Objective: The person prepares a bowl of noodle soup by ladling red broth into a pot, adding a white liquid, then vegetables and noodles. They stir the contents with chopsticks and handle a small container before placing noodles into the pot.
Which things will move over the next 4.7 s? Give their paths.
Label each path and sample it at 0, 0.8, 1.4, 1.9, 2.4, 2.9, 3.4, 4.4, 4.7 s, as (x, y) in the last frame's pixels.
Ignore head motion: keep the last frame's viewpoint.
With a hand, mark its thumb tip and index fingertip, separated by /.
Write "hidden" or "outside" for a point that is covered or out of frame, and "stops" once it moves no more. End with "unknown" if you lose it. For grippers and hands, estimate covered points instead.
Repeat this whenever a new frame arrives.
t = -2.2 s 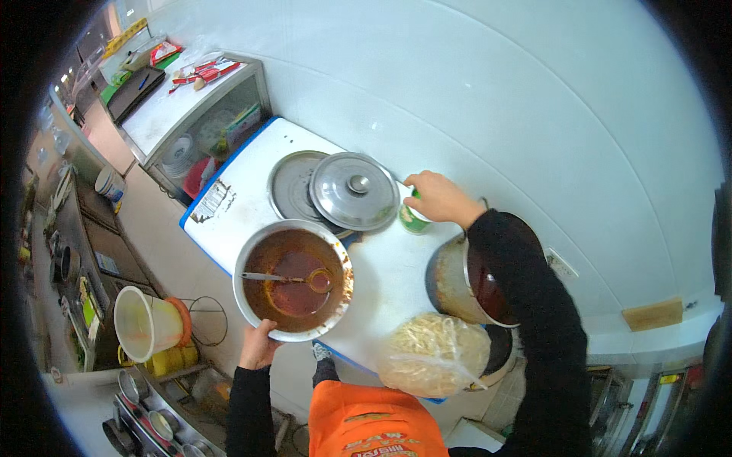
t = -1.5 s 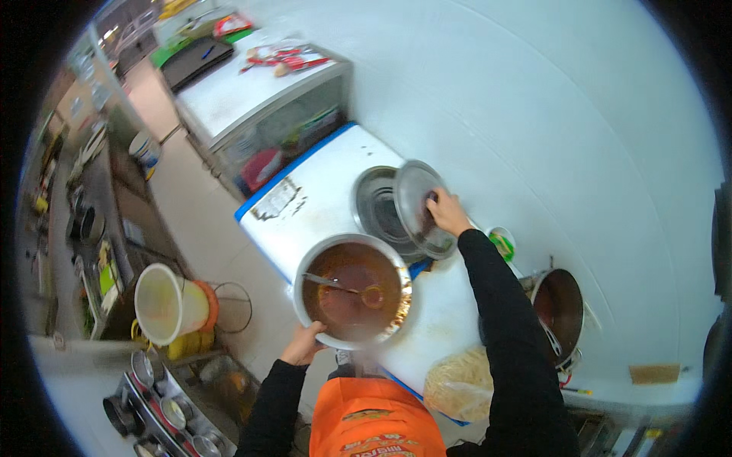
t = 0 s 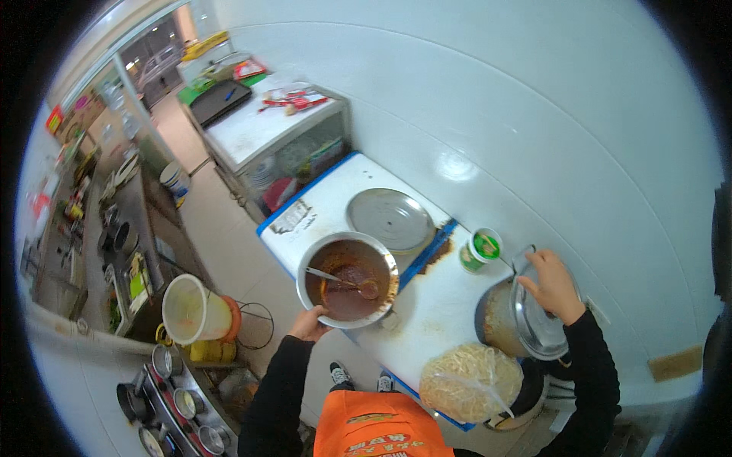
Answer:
metal basin of red chili sauce: (348, 280) (210, 269) (129, 311) (118, 378) (131, 423) outside outside outside outside
small metal ladle: (344, 282) (183, 280) (123, 309) (112, 367) (124, 404) (112, 434) (120, 448) (130, 447) (130, 446)
steel pot lid with knob: (542, 313) (446, 354) hidden hidden hidden hidden hidden hidden hidden
left hand: (325, 308)/(328, 305) (201, 308)/(196, 294) (137, 342)/(135, 338) (137, 400)/(131, 404) (152, 438)/(152, 443) outside outside outside outside
right hand: (523, 280)/(529, 255) (183, 285)/(183, 279) (134, 299)/(128, 303) (113, 352)/(112, 355) (110, 384)/(116, 390) (95, 413)/(101, 419) (117, 442)/(117, 443) (114, 431)/(121, 436) (114, 430)/(121, 435)

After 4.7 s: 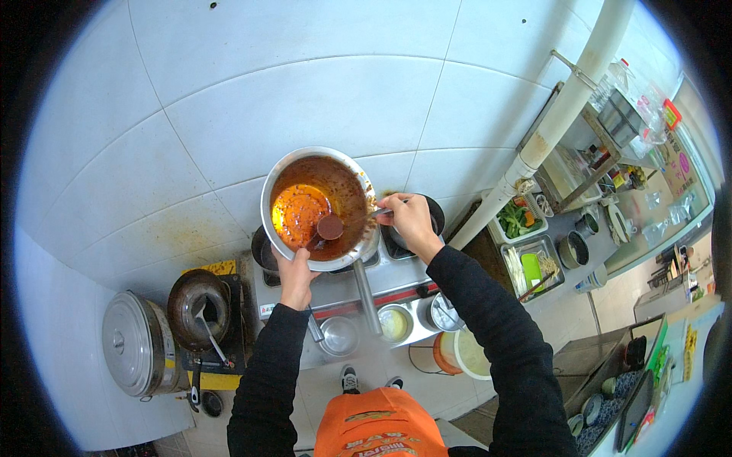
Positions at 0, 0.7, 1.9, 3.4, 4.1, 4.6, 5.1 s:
metal basin of red chili sauce: (318, 208) (292, 199) (406, 237) (270, 254) (299, 211) (459, 266) (567, 299)
small metal ladle: (359, 218) (349, 204) (387, 257) (252, 287) (293, 252) (442, 295) (556, 318)
left hand: (305, 250)/(283, 234) (286, 244)/(270, 231) (383, 281)/(380, 260) (250, 301)/(251, 286) (264, 264)/(268, 247) (419, 302)/(421, 286) (553, 321)/(551, 311)
right hand: (390, 201)/(379, 206) (381, 186)/(370, 194) (403, 247)/(414, 239) (254, 294)/(248, 285) (475, 413)/(469, 426) (488, 440)/(477, 447) (530, 394)/(523, 398)

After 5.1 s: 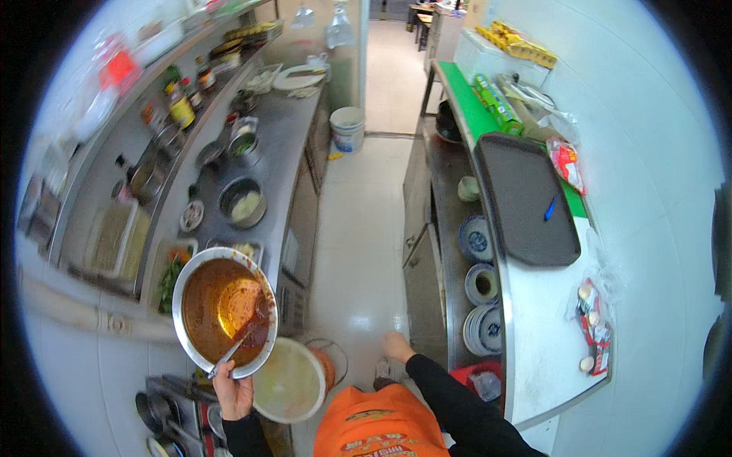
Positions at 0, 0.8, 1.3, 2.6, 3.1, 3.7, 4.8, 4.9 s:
metal basin of red chili sauce: (225, 312) (257, 140) (248, 140) (255, 167) (289, 264) (324, 425) outside outside
small metal ladle: (239, 343) (261, 154) (257, 143) (267, 162) (307, 251) (336, 404) outside outside
white plastic soup spoon: hidden hidden hidden (263, 83) (230, 148) (182, 307) hidden hidden
left hand: (230, 363)/(228, 346) (251, 160)/(249, 159) (255, 146)/(247, 150) (281, 159)/(269, 174) (325, 247)/(319, 259) (358, 398)/(355, 408) outside outside
right hand: (375, 340)/(380, 345) (375, 161)/(378, 164) (296, 101)/(298, 103) (271, 81)/(269, 80) (234, 131)/(234, 128) (158, 285)/(161, 288) (196, 448)/(193, 436) (198, 447)/(194, 436)

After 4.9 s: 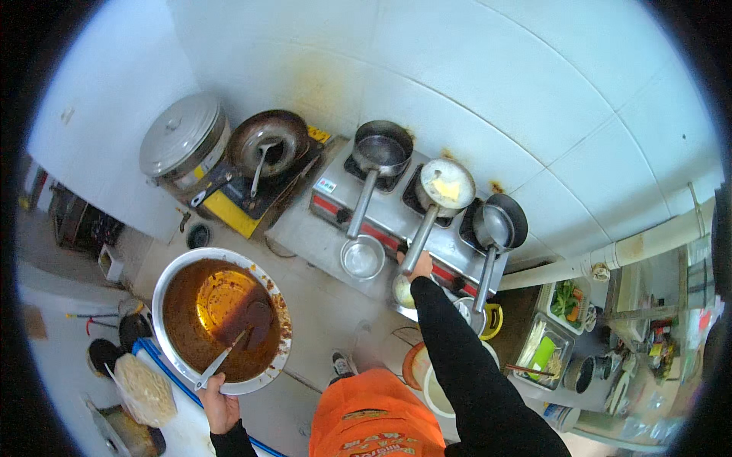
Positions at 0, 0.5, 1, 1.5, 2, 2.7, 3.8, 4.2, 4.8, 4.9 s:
metal basin of red chili sauce: (222, 321) (239, 238) (280, 193) (267, 193) (265, 191) (262, 190) (258, 190) (259, 191) (283, 181) (285, 190)
small metal ladle: (232, 345) (243, 274) (271, 226) (260, 224) (258, 221) (256, 219) (252, 221) (253, 221) (269, 221) (266, 232)
white plastic soup spoon: hidden (443, 309) (480, 208) (451, 211) (455, 199) (429, 208) (448, 203) (424, 204) (480, 208) (508, 241)
left hand: (219, 376)/(210, 357) (218, 302)/(217, 283) (238, 242)/(241, 226) (229, 239)/(227, 222) (226, 234)/(226, 221) (225, 233)/(226, 221) (222, 235)/(224, 222) (223, 237)/(225, 224) (235, 235)/(239, 214) (226, 248)/(236, 225)
right hand: (397, 252)/(411, 254) (452, 271)/(444, 279) (497, 202)/(498, 206) (472, 201)/(471, 207) (486, 196)/(481, 200) (457, 199)/(453, 205) (474, 197)/(470, 204) (450, 197)/(449, 204) (515, 212)/(508, 218) (545, 247)/(536, 252)

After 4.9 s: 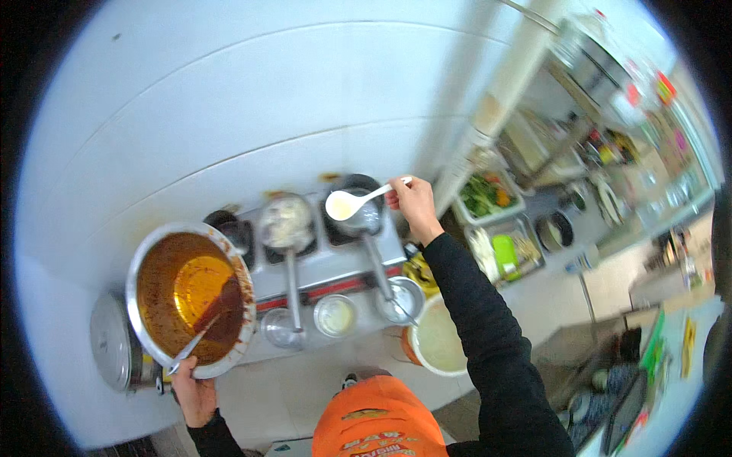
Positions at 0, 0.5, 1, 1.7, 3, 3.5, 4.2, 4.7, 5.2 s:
metal basin of red chili sauce: (191, 300) outside (628, 342) (619, 246) (568, 241) (540, 316) (426, 428) (291, 424) (224, 326)
small metal ladle: (202, 331) outside (624, 375) (621, 261) (572, 254) (547, 325) (446, 424) (312, 438) (233, 360)
white plastic soup spoon: (358, 201) (607, 345) (639, 335) (637, 288) (599, 239) (566, 212) (420, 196) (257, 216) (237, 263)
left hand: (191, 360)/(187, 341) outside (633, 389)/(621, 373) (628, 262)/(618, 255) (580, 268)/(570, 262) (556, 337)/(544, 337) (464, 435)/(444, 436) (325, 456)/(312, 451) (246, 377)/(239, 365)
right hand: (393, 181)/(390, 189) (619, 331)/(612, 336) (640, 337)/(636, 339) (637, 298)/(634, 298) (606, 249)/(603, 249) (581, 217)/(578, 216) (450, 203)/(437, 202) (269, 212)/(270, 214) (246, 344)/(230, 338)

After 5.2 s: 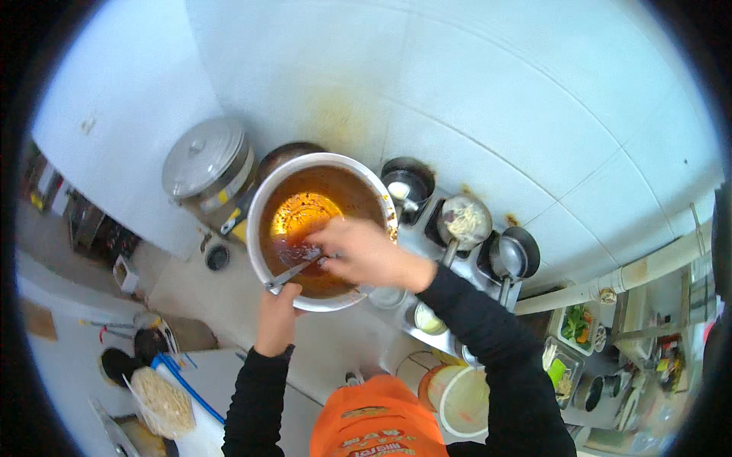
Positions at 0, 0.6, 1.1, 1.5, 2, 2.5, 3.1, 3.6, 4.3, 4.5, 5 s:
metal basin of red chili sauce: (323, 231) (438, 183) (448, 180) (412, 159) (419, 167) (449, 186) (404, 157) (406, 153) (489, 338) (424, 426) outside
small metal ladle: (309, 263) (444, 201) (486, 205) (497, 223) (502, 219) (454, 213) (471, 224) (492, 211) (493, 331) (429, 424) outside
left hand: (296, 287)/(297, 273) (402, 212)/(396, 183) (424, 211)/(406, 187) (394, 193)/(369, 169) (395, 197)/(373, 170) (419, 212)/(400, 182) (379, 185)/(358, 159) (381, 177)/(366, 156) (436, 317)/(451, 312) (391, 390)/(403, 389) outside
right hand: (337, 261)/(326, 243) (454, 206)/(453, 204) (507, 206)/(496, 208) (501, 222)/(497, 222) (519, 224)/(510, 226) (463, 214)/(458, 216) (475, 233)/(475, 230) (507, 218)/(502, 217) (486, 314)/(492, 316) (436, 409)/(445, 415) outside

